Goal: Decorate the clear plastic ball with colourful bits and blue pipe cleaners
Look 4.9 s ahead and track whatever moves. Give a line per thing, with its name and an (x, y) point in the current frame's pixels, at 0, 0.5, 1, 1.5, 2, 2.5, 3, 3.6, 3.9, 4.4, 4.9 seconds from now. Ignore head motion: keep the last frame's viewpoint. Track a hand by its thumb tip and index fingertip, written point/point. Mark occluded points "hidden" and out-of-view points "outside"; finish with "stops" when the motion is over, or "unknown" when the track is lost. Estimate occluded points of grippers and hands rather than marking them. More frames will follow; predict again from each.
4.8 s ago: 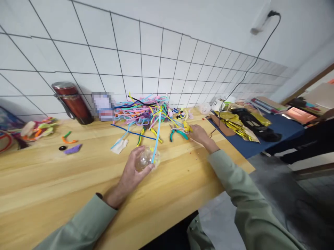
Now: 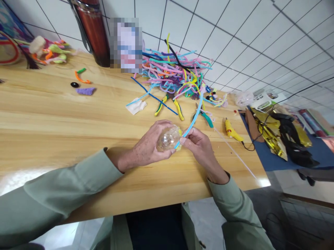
light blue pipe cleaner: (194, 120) (194, 120) (192, 122) (190, 123) (191, 123) (191, 121) (191, 120) (194, 120) (194, 117) (182, 125) (186, 127)
left hand: (173, 149)/(176, 127) (174, 150)/(177, 128) (168, 151)/(178, 126) (165, 150)/(177, 124) (168, 145)/(176, 122) (170, 144)/(174, 122) (172, 142)/(174, 123) (170, 140)/(175, 123) (174, 143)/(172, 123) (173, 148)/(173, 126) (174, 158)/(177, 126)
right hand: (178, 139)/(184, 140) (177, 139)/(183, 140) (177, 138)/(184, 139) (178, 133)/(184, 135) (180, 131)/(183, 133) (180, 130)/(182, 133) (178, 132)/(183, 135) (179, 131)/(183, 134) (178, 132)/(183, 135) (176, 136)/(179, 125) (178, 142)/(174, 125)

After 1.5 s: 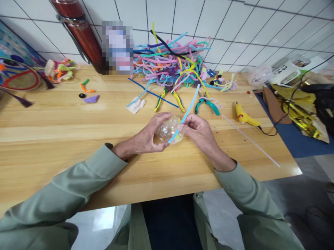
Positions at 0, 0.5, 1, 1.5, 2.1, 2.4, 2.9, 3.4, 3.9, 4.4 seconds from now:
clear plastic ball: (169, 131) (170, 130) (171, 130) (168, 130) (170, 131) (168, 129) (167, 132) (171, 134) (175, 126) (183, 120)
light blue pipe cleaner: (187, 113) (187, 114) (188, 112) (188, 110) (190, 110) (191, 107) (180, 117) (183, 119) (192, 112) (200, 115)
left hand: (167, 144)/(174, 116) (168, 139)/(173, 115) (169, 137)/(172, 115) (172, 136)/(171, 116) (168, 133)/(173, 116) (174, 137)/(170, 117) (174, 141)/(171, 119) (175, 151)/(173, 119) (173, 147)/(166, 109) (175, 144)/(165, 108)
right hand: (174, 126)/(184, 127) (175, 124)/(182, 125) (175, 122)/(181, 125) (173, 124)/(182, 127) (174, 124)/(182, 126) (174, 124)/(182, 127) (175, 129)/(179, 117) (176, 134)/(172, 118) (177, 133)/(180, 110) (195, 118)/(190, 110)

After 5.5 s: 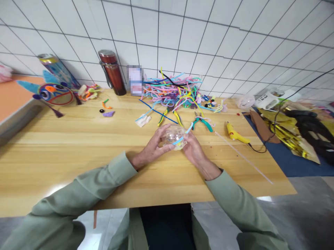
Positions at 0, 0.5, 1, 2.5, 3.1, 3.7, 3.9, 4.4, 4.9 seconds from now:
right hand: (182, 134)/(179, 130) (181, 135)/(179, 131) (179, 137)/(181, 129) (179, 137)/(181, 129) (179, 138)/(180, 132) (179, 139)/(180, 131) (180, 139)/(180, 131) (180, 138)/(181, 132) (177, 142)/(180, 130)

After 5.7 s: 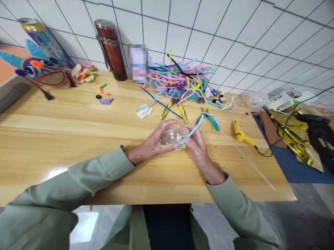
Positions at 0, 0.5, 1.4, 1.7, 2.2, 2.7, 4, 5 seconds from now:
light blue pipe cleaner: (194, 130) (192, 130) (194, 129) (194, 128) (195, 126) (194, 126) (198, 130) (197, 122)
yellow hot glue gun: (242, 135) (242, 135) (242, 135) (242, 135) (242, 135) (242, 135) (242, 135) (220, 138)
right hand: (184, 137)/(185, 127) (183, 137)/(186, 127) (182, 138)/(185, 128) (182, 137)/(185, 128) (180, 138)/(184, 130) (179, 140)/(184, 130) (222, 132)/(222, 128) unknown

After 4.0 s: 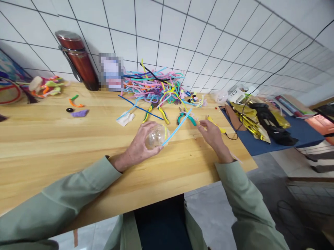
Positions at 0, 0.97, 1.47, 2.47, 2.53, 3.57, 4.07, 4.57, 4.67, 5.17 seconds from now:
light blue pipe cleaner: (177, 128) (175, 121) (173, 119) (173, 120) (173, 120) (173, 120) (176, 120) (174, 121) stops
yellow hot glue gun: (214, 124) (194, 130) (179, 135) (177, 137) (177, 137) (181, 137) (182, 138) (184, 138) stops

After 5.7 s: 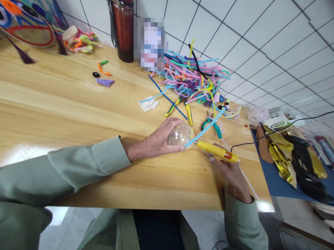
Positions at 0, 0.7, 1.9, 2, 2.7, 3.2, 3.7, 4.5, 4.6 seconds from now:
yellow hot glue gun: (217, 151) (216, 153) (241, 143) (241, 147) (247, 149) stops
left hand: (184, 149)/(187, 126) (184, 149)/(188, 125) (182, 146)/(185, 127) (182, 148)/(186, 127) (184, 150)/(187, 127) (184, 150)/(188, 129) (183, 152)/(188, 128) (181, 157)/(188, 128) (184, 161)/(189, 129)
right hand: (206, 157)/(206, 153) (206, 158)/(206, 153) (243, 151)/(243, 142) (241, 152)/(243, 143) (192, 139)/(193, 141) (191, 137)/(192, 140) (190, 138)/(192, 140) (189, 139)/(195, 141) (189, 140)/(195, 142)

